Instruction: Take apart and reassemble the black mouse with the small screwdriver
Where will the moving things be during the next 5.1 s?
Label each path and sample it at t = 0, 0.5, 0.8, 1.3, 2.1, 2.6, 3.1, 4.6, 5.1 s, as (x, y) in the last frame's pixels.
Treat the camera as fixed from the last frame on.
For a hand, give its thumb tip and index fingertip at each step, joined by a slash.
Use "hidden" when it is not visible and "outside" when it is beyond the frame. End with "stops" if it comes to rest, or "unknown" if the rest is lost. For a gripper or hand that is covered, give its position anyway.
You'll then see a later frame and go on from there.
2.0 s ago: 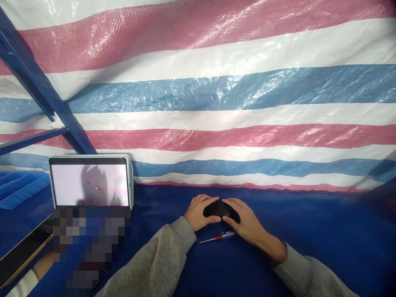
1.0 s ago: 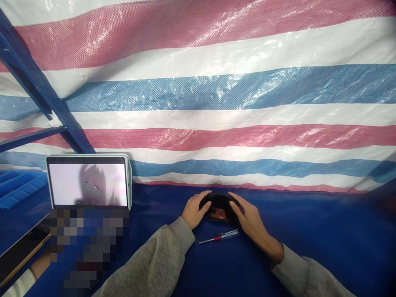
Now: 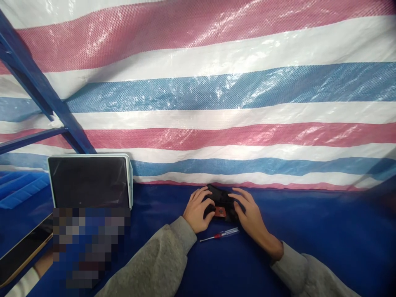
green and brown circuit board: (219, 212) (222, 196) (223, 198) (224, 199) (222, 196) (222, 198) (223, 196) (219, 211) (219, 210)
left hand: (212, 213)/(215, 206) (215, 200)/(219, 191) (217, 203)/(220, 193) (216, 203)/(220, 192) (217, 201)/(217, 190) (216, 202)/(217, 190) (217, 202)/(219, 189) (216, 211)/(217, 206) (214, 208)/(217, 203)
right hand: (236, 202)/(229, 196) (229, 203)/(228, 190) (229, 204)/(228, 193) (229, 204)/(228, 195) (229, 205)/(229, 190) (230, 205)/(228, 192) (230, 203)/(229, 192) (237, 200)/(232, 207) (237, 200)/(232, 207)

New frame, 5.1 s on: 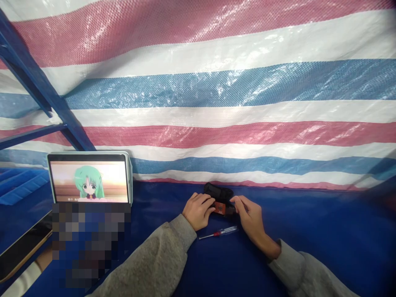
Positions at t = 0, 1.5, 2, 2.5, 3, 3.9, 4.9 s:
black mouse top shell: (218, 193) (226, 186) (224, 198) (225, 202) (223, 206) (221, 207) (220, 209)
black mouse base: (223, 212) (223, 212) (223, 212) (223, 212) (223, 214) (222, 214) (221, 204)
left hand: (214, 207)/(216, 201) (219, 209)/(216, 194) (217, 208)/(216, 188) (218, 220)/(216, 186) (218, 220)/(216, 186) (218, 219)/(217, 188) (219, 209)/(221, 197)
right hand: (236, 199)/(232, 205) (236, 188)/(239, 191) (232, 198)/(232, 188) (231, 209)/(224, 191) (227, 214)/(219, 196) (227, 215)/(218, 199) (231, 202)/(232, 206)

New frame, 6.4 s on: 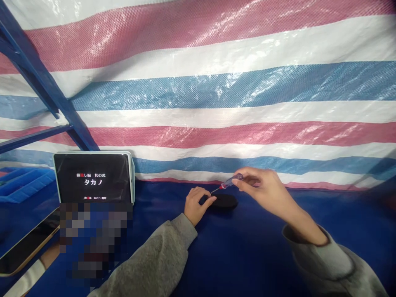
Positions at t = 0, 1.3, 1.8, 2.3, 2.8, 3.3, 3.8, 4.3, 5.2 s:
small screwdriver with clear and red handle: (224, 186) (235, 185) (240, 187) (239, 189) (241, 191) (243, 193) stops
left hand: (216, 197)/(213, 198) (222, 208)/(223, 194) (222, 212)/(226, 199) (222, 212)/(226, 199) (221, 212)/(226, 199) (220, 211)/(227, 199) stops
right hand: (233, 181)/(234, 183) (239, 175)/(243, 183) (242, 178)/(249, 187) (241, 179)/(245, 187) (238, 179)/(239, 185) stops

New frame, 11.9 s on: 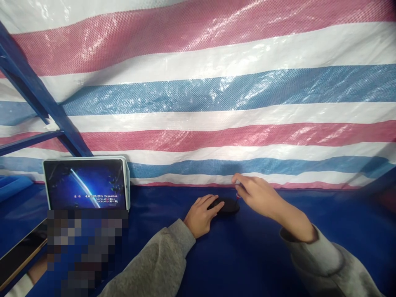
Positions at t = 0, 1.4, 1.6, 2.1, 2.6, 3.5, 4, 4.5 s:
black mouse top shell: (226, 210) (225, 216) (225, 216) (224, 214) (225, 214) (220, 211) (217, 208) (219, 207)
black mouse base: (225, 205) (224, 211) (225, 210) (223, 209) (224, 209) (219, 217) (217, 216) (217, 213)
small screwdriver with clear and red handle: (239, 195) (239, 199) (239, 199) (238, 199) (241, 197) (227, 227) (219, 234) (219, 234)
left hand: (213, 212)/(225, 203) (217, 220)/(226, 209) (217, 220)/(226, 208) (217, 219)/(226, 208) (217, 221)/(226, 209) (215, 207)/(217, 203) (217, 214)/(216, 203) (210, 205)/(214, 203)
right hand: (239, 185)/(234, 186) (237, 190)/(235, 191) (235, 191)/(237, 191) (237, 190)/(233, 189) (237, 186)/(237, 189) (232, 221)/(228, 224) (226, 224)/(224, 221) (225, 213)/(222, 200)

